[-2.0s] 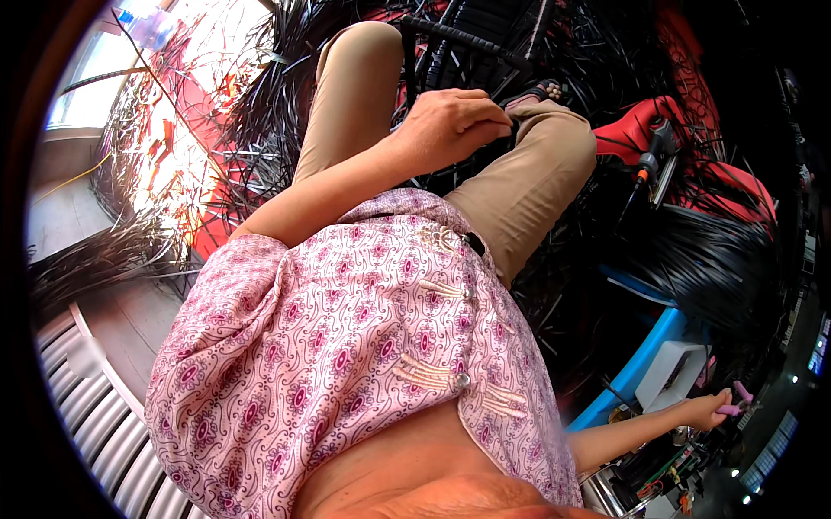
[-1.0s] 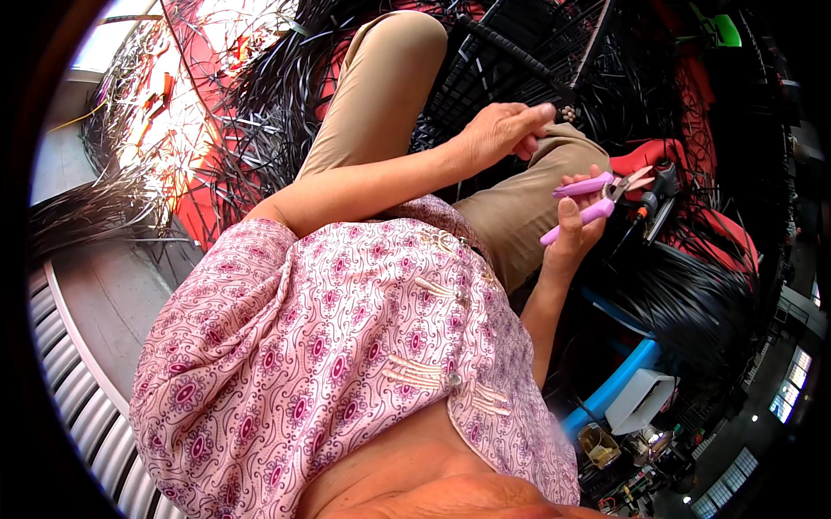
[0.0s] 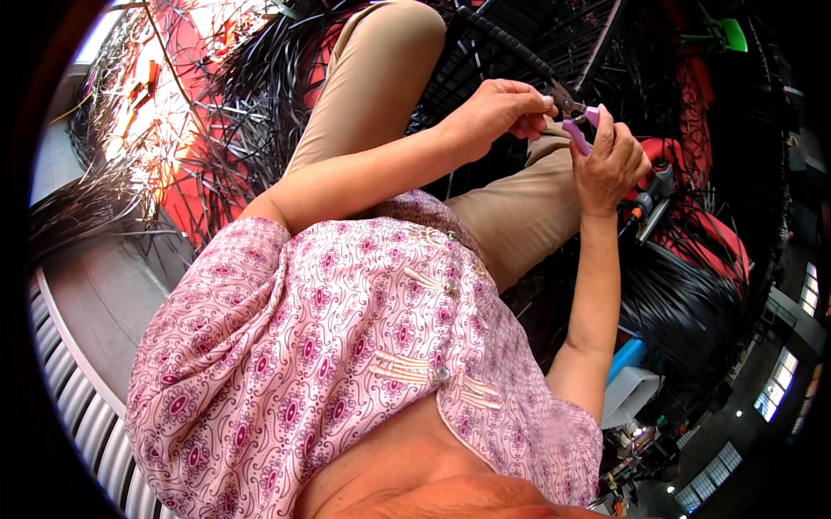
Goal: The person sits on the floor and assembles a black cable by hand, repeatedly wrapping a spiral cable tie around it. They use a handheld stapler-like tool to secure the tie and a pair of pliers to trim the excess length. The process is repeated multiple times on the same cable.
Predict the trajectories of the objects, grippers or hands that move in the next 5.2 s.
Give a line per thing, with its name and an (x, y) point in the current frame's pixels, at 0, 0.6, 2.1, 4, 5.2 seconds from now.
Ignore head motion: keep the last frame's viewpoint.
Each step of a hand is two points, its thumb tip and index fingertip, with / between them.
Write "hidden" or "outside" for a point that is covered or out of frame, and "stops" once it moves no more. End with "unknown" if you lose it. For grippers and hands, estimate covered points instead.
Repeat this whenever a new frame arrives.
black woven rack frame: (517, 49) (517, 49) (517, 49) (508, 62) (519, 81)
black plastic rattan strip: hidden hidden hidden (466, 126) (600, 103)
left hand: (549, 101)/(551, 116) (546, 103)/(549, 118) (544, 103)/(546, 116) (656, 17)/outside (538, 98)/(546, 70)
right hand: (574, 125)/(604, 107) (573, 121)/(604, 106) (570, 119)/(597, 98) (469, 115)/(471, 124) (616, 102)/(605, 91)

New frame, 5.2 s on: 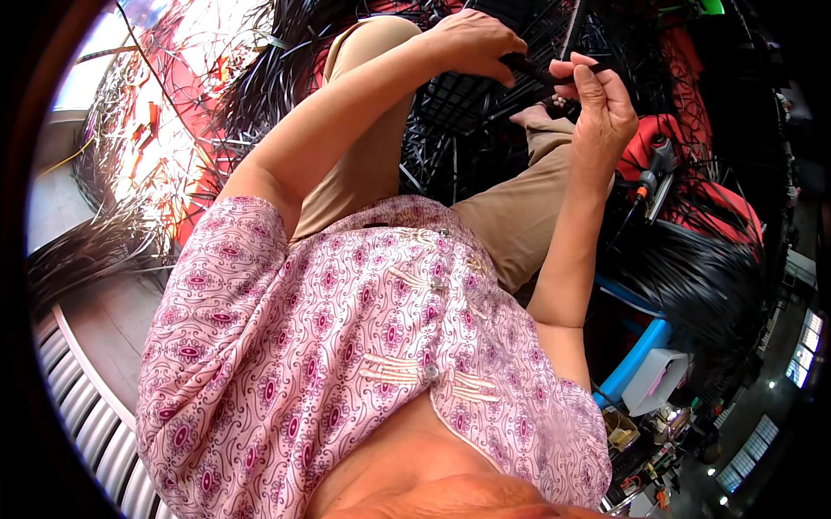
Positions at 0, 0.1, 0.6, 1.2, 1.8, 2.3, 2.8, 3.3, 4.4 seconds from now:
black woven rack frame: (493, 71) (493, 72) (480, 75) (473, 79) (471, 78) (471, 78) (475, 75) stops
black plastic rattan strip: (571, 75) (568, 59) (559, 42) (560, 44) (557, 32) (530, 43) (530, 41) (537, 41) (517, 40)
left hand: (511, 84)/(516, 55) (508, 88)/(518, 57) (508, 88)/(502, 58) (517, 82)/(496, 56) (519, 81)/(493, 56) (510, 79)/(512, 55) (511, 75)/(528, 50) (508, 76)/(505, 45) (512, 80)/(498, 50)
right hand: (582, 68)/(569, 60) (576, 43)/(562, 35) (577, 18)/(563, 17) (581, 19)/(566, 19) (575, 7)/(558, 14) (529, 18)/(537, 23) (523, 14)/(529, 18) outside/(542, 1) (507, 10)/(513, 7)

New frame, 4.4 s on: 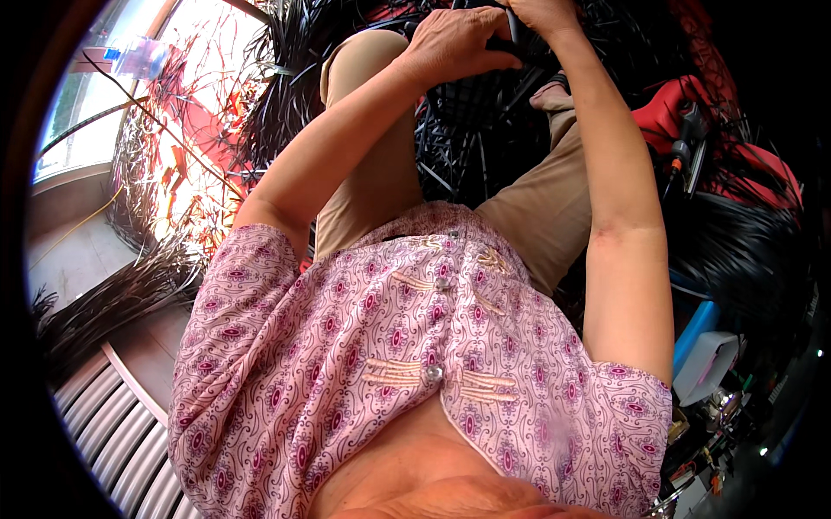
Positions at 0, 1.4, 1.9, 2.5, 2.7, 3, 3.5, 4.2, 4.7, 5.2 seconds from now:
black woven rack frame: (480, 67) (495, 69) (492, 64) (488, 64) (490, 61) (490, 60) (496, 64) (483, 61) (490, 63) (502, 60)
black plastic rattan strip: (513, 26) (536, 82) (524, 74) (529, 80) (520, 79) (508, 93) (517, 83) (513, 30) (538, 13) (519, 24)
left hand: (516, 68)/(496, 40) (530, 73)/(527, 60) (527, 66)/(534, 52) (530, 68)/(533, 56) (557, 40)/(538, 54) (546, 55)/(535, 60) (541, 56)/(526, 57) (513, 38)/(515, 34) (522, 52)/(512, 44) (512, 47)/(500, 42)
right hand: outside (528, 96)/(532, 93) (505, 80)/(517, 84) (516, 89)/(519, 81) (514, 98)/(509, 84) (501, 98)/(500, 83) (463, 92)/(463, 94) (505, 4)/(499, 1) outside (692, 130)/(700, 132)

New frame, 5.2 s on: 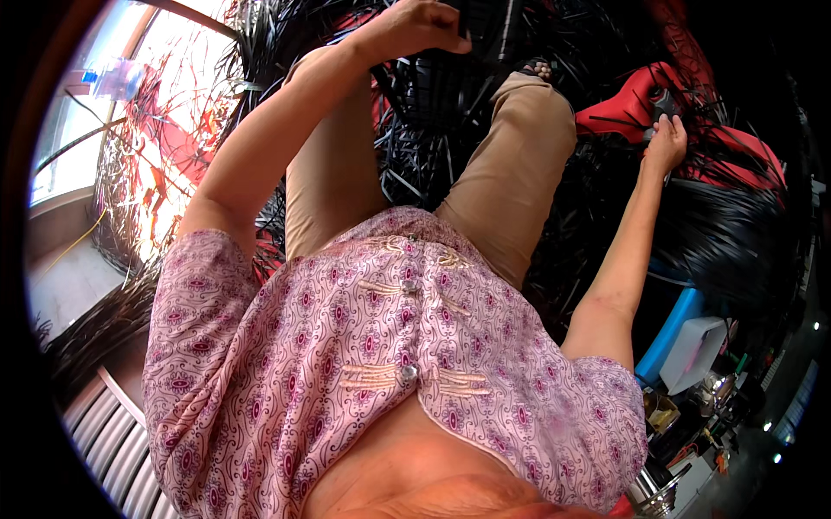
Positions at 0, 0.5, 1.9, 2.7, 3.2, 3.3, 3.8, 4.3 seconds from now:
grey pneumatic staple gun: (666, 112) (664, 111) (453, 150) (446, 148) (455, 147) (455, 147) (612, 104) (681, 95)
black woven rack frame: (448, 62) (441, 55) (439, 63) (434, 67) (434, 66) (434, 65) (434, 66) (446, 41)
black plastic rattan strip: (464, 23) (416, 38) (474, 45) (470, 51) (473, 49) (474, 50) (471, 49) (395, 93)
left hand: (456, 48)/(446, 44) (414, 74)/(413, 64) (469, 45)/(460, 40) (468, 48)/(459, 41) (474, 44)/(460, 46) (472, 43)/(460, 45) (456, 68)/(448, 47) (426, 101)/(436, 69)
right hand: (659, 111)/(668, 112) (648, 116)/(668, 125) (489, 171)/(500, 126) (484, 165)/(494, 124) (493, 167)/(501, 129) (492, 167)/(501, 130) (611, 139)/(651, 113) (663, 115)/(677, 119)

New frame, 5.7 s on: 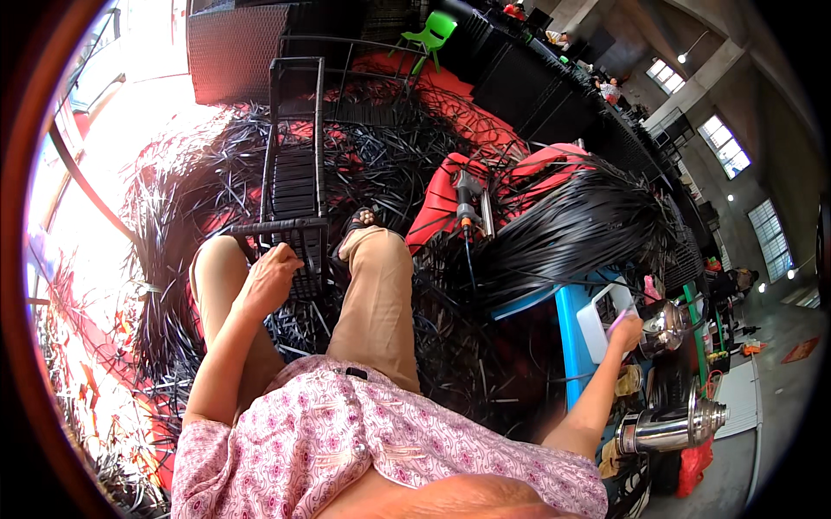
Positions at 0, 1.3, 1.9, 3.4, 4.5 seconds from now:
pink-handled cutting pliers: (619, 320) (345, 299) (352, 241) (350, 225) (616, 300)
black woven rack frame: (293, 182) (284, 198) (284, 198) (284, 198) (288, 252)
left hand: (287, 273)/(299, 266) (317, 280)/(337, 274) (278, 227)/(296, 254) (322, 293)/(311, 308) (309, 231)/(292, 219)
right hand: (632, 313)/(634, 321) (337, 330)/(338, 278) (357, 264)/(365, 218) (355, 236)/(362, 197) (611, 281)/(618, 288)

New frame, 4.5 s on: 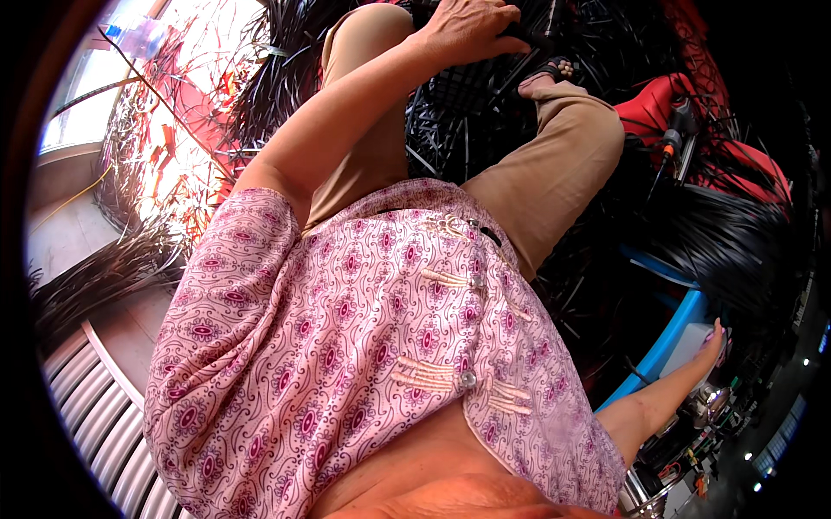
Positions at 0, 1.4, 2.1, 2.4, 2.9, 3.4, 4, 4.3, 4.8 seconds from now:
black woven rack frame: (483, 54) (468, 48) (463, 57) (473, 42) (473, 42) (490, 44) (487, 31) (490, 27) (511, 17)
black plastic rattan strip: hidden hidden (535, 61) (526, 83) (536, 92) (602, 108) (571, 19) (558, 5) (560, 18)
left hand: (523, 46)/(506, 23) outside (504, 32)/(500, 12) (504, 87)/(506, 74) (512, 103)/(509, 96) (555, 34)/(538, 23) (553, 2)/(532, 1) outside (540, 56)/(527, 32)
right hand: (720, 321)/(718, 331) (550, 100)/(568, 90) (523, 81)/(517, 75) (533, 68)/(533, 61) (561, 71)/(555, 66) (624, 95)/(641, 93) (579, 26)/(588, 25) (545, 8)/(557, 10) outside

